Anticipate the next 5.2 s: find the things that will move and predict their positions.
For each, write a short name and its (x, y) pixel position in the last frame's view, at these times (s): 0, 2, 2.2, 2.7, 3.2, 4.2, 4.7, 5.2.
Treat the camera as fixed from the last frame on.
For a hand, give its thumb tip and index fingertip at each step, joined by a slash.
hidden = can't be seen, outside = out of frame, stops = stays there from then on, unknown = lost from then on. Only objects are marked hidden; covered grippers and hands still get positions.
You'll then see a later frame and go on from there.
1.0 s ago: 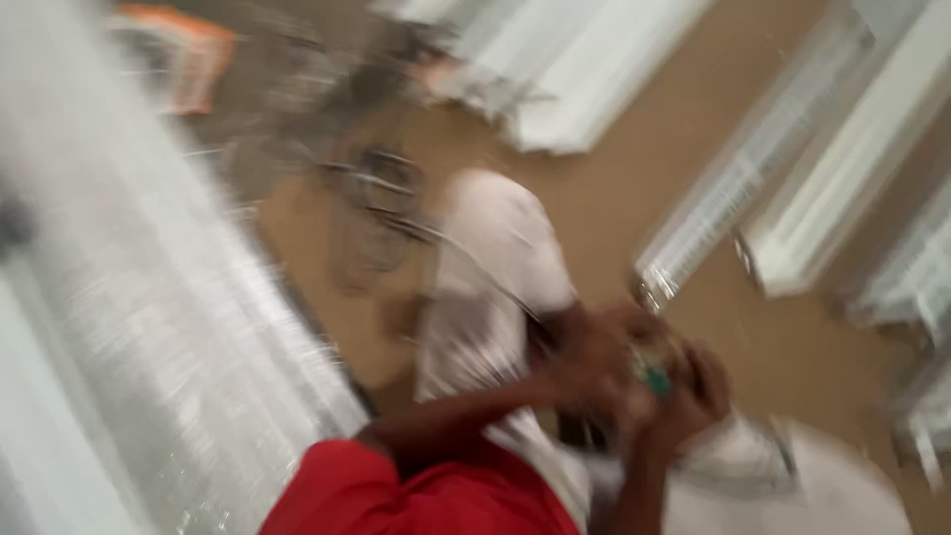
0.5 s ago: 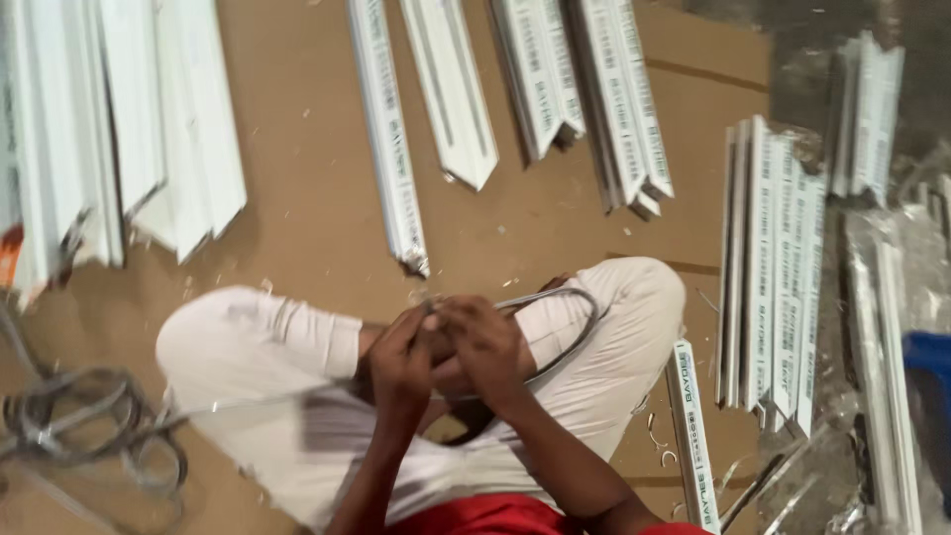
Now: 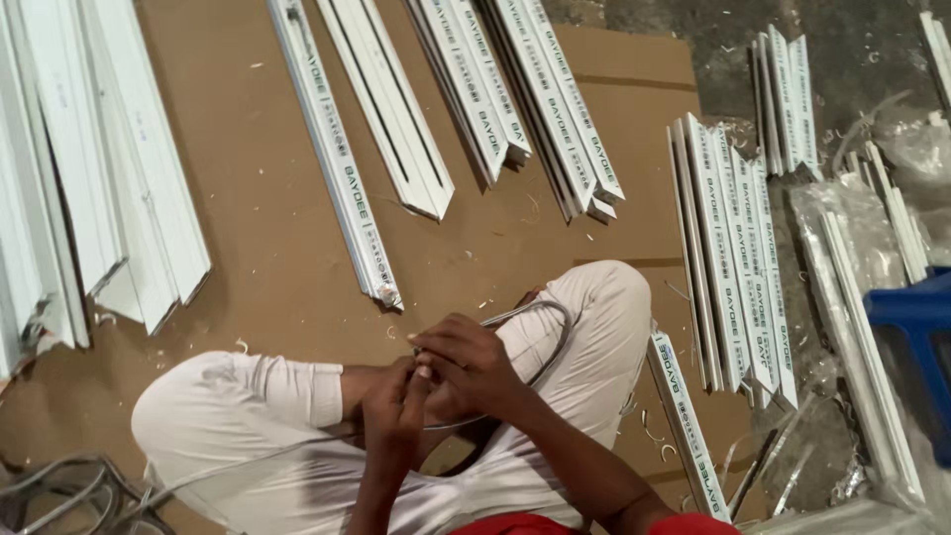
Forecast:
green utility knife: hidden (468, 354) (468, 354) (468, 354) hidden hidden (415, 345) (421, 330)
long tangled grey seal strip: (282, 449) (501, 320) (530, 315) (477, 278) (238, 425) (226, 450) (214, 452) (195, 449)
left hand: (420, 373)/(425, 369) (310, 429)/(314, 438) (313, 407)/(313, 417) (360, 355)/(358, 348) (404, 349)/(398, 351) (386, 354)/(383, 364) (362, 331)/(365, 336) (368, 327)/(368, 323)
right hand: (421, 360)/(411, 337) (947, 113)/outside outside (797, 109)/(811, 104) (434, 348)/(415, 334) (437, 341)/(434, 331) (434, 348)/(417, 336) (414, 320)/(407, 317)

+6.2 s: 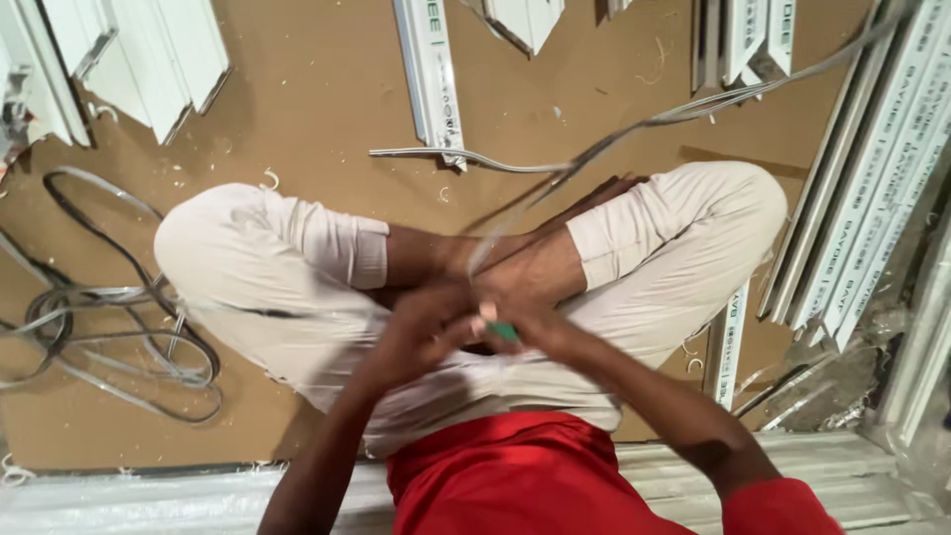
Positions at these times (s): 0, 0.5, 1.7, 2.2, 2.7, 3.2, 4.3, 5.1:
green utility knife: (502, 330) (544, 444) (393, 186) (424, 144) (461, 95) (558, 151) (591, 131) (591, 131)
long white PVC profile: (431, 74) (431, 74) (431, 74) (431, 74) (397, 48) (407, 54) outside (270, 92)
long tangled grey seal strip: (178, 315) (184, 352) (59, 326) (107, 321) stops
cut length of grey seal strip: hidden hidden (624, 146) (617, 138) (617, 138) (617, 138) (625, 158) (596, 161)
left hand: (476, 319)/(477, 291) (511, 465)/(524, 443) (174, 142)/(127, 122) (444, 135)/(453, 117) (453, 154)/(444, 130) (411, 105)/(409, 103) (444, 44)/(416, 24) (398, 66)/(434, 80)
right hand: (487, 305)/(498, 339) (534, 482)/(539, 463) (717, 131)/(719, 126) (433, 196)/(438, 182) (503, 128)/(484, 84) (569, 172)/(565, 131) (451, 209)/(461, 200) (466, 211)/(462, 191)

